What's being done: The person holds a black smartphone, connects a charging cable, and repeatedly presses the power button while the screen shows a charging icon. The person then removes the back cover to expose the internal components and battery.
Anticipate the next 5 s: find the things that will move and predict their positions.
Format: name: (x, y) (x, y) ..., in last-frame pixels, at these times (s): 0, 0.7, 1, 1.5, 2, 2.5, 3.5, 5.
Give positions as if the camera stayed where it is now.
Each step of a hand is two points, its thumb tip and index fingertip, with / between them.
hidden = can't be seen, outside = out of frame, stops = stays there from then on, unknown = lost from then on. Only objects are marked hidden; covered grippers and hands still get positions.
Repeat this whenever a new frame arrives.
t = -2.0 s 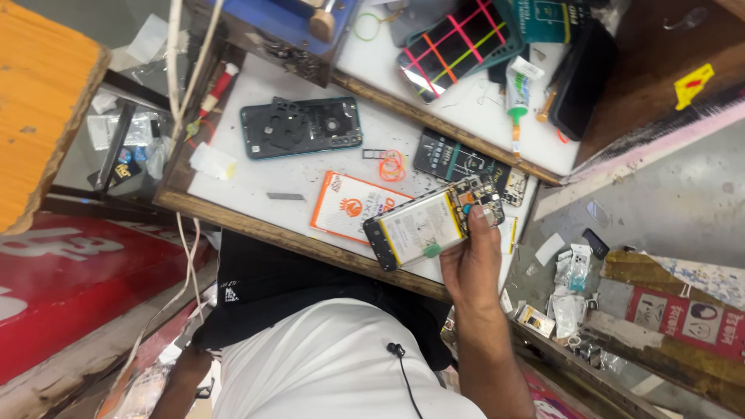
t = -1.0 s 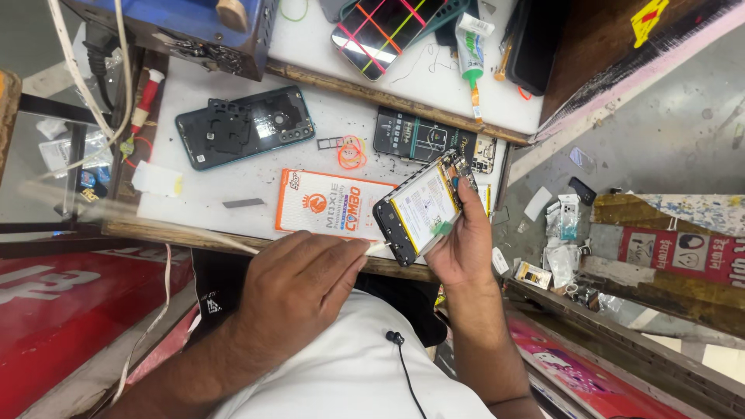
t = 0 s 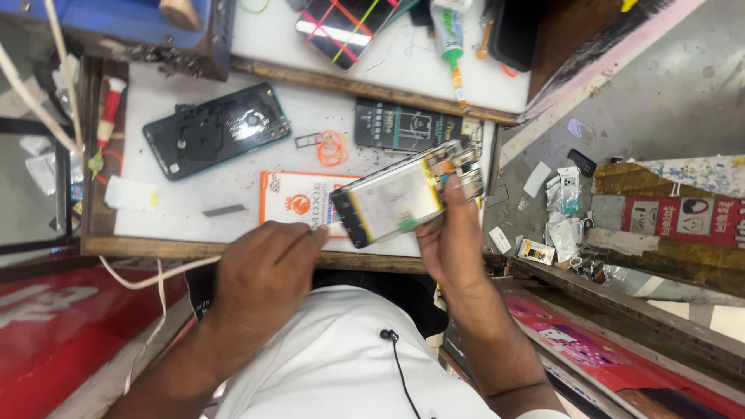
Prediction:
black smartphone with exposed back: (405, 194) (396, 195) (309, 163) (295, 164) (318, 174) (335, 199) hidden (237, 167)
white charging cable: (122, 280) (190, 272) (288, 275) (280, 277) (288, 282) (293, 293) (261, 284) (137, 250)
left hand: (323, 245)/(323, 233) (406, 236)/(401, 175) (276, 154)/(334, 148) (252, 150)/(318, 150) (267, 159)/(335, 168) (290, 186)/(359, 190) (459, 380)/(505, 345) (169, 154)/(262, 134)
right hand: (453, 181)/(429, 168) (434, 200)/(398, 191) (446, 212)/(424, 182) (403, 234)/(394, 219) (314, 260)/(299, 215) (316, 204)/(330, 112) (408, 317)/(388, 320) (332, 240)/(327, 207)

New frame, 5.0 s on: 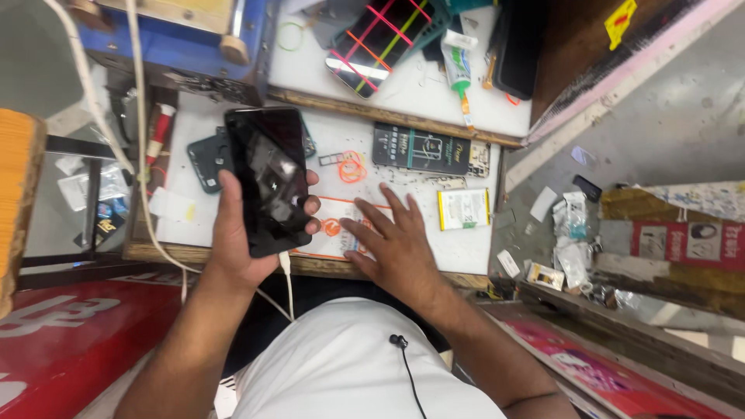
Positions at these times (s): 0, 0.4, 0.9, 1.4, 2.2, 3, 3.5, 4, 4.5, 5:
black smartphone with exposed back: (269, 180) (303, 181) (303, 177) (316, 178) (316, 197) (311, 177) (338, 208) (352, 254) (386, 215) (357, 225)
left hand: (213, 167)/(291, 153) (264, 168)/(321, 164) (266, 165)/(322, 163) (278, 165)/(335, 163) (284, 165)/(332, 166) (269, 163)/(329, 163) (295, 190)/(364, 192) (344, 215)/(382, 211) (372, 257)/(387, 204) (319, 229)/(381, 219)
right hand: (348, 253)/(344, 221) (371, 240)/(369, 218) (441, 228)/(444, 211) (434, 215)/(435, 204) (236, 82)/(226, 71) (411, 154)/(410, 145) (370, 221)/(397, 156) (363, 180)/(348, 151) (447, 141)/(409, 91) (457, 124)/(447, 94)

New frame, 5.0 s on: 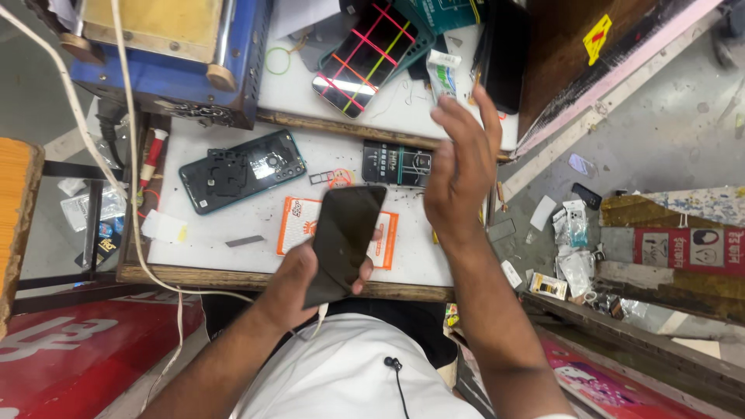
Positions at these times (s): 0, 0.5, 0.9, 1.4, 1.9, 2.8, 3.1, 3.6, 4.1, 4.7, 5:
black smartphone with exposed back: (345, 244) (349, 242) (342, 239) (318, 218) (313, 219) (310, 222) (308, 223) (309, 225) (312, 223) (312, 230) (330, 235)
left hand: (305, 250)/(369, 237) (312, 229)/(369, 233) (305, 222)/(362, 224) (286, 205)/(340, 202) (277, 207)/(332, 200) (270, 209)/(331, 204) (270, 209)/(330, 204) (271, 212)/(328, 208) (273, 209)/(331, 204) (268, 218)/(335, 215) (290, 223)/(351, 234)
right hand: (438, 143)/(429, 114) (366, 225)/(358, 173) (389, 185)/(389, 140) (571, 236)/(552, 225) (405, 258)/(415, 235) (423, 333)/(437, 301) (423, 326)/(436, 297) (427, 325)/(433, 296) (203, 403)/(177, 398) (356, 224)/(361, 200) (355, 230)/(353, 213)

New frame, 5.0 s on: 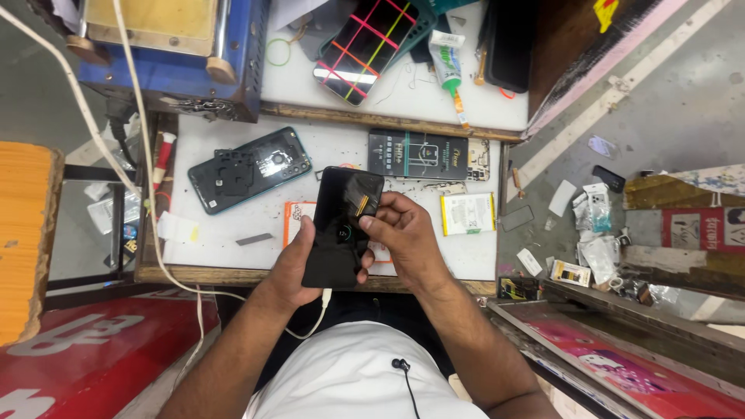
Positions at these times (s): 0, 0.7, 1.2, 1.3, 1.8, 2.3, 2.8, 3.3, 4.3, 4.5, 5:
black smartphone with exposed back: (342, 228) (327, 219) (330, 221) (334, 219) (348, 212) (349, 211) (358, 208) (361, 206) stops
left hand: (301, 217)/(363, 226) (340, 249)/(322, 178) (334, 253)/(331, 184) (345, 250)/(328, 182) (369, 249)/(335, 170) (374, 252)/(325, 171) (377, 248)/(332, 169) (380, 245)/(335, 165) stops
right hand: (366, 222)/(364, 205) (348, 225)/(350, 196) (346, 235)/(341, 202) (355, 228)/(343, 204) (379, 217)/(368, 208) (382, 216)/(370, 210) (389, 214)/(379, 206) (394, 211)/(381, 205) stops

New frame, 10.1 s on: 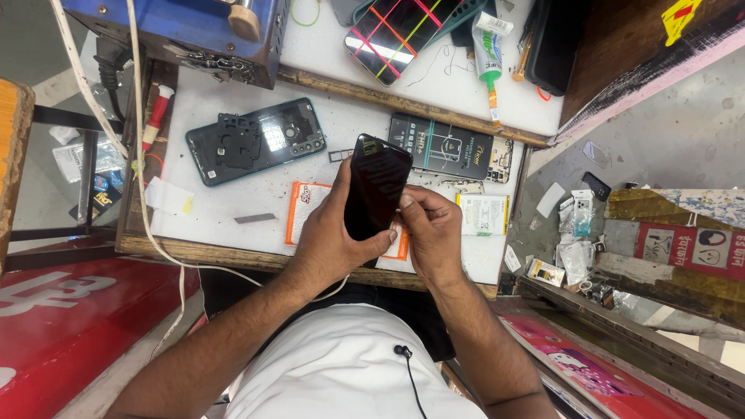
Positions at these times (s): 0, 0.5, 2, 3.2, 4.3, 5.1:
black smartphone with exposed back: (376, 194) (376, 194) (373, 198) (365, 208) (361, 208) (341, 253)
left hand: (391, 237)/(350, 152) (389, 237)/(348, 152) (384, 220)/(351, 153) (352, 207)/(357, 181) (347, 197)/(355, 179) (333, 231)/(367, 222)
right hand: (406, 199)/(393, 192) (406, 199)/(395, 192) (400, 199)/(394, 184) (391, 208)/(397, 172) (387, 207)/(383, 180) (373, 199)/(345, 173)

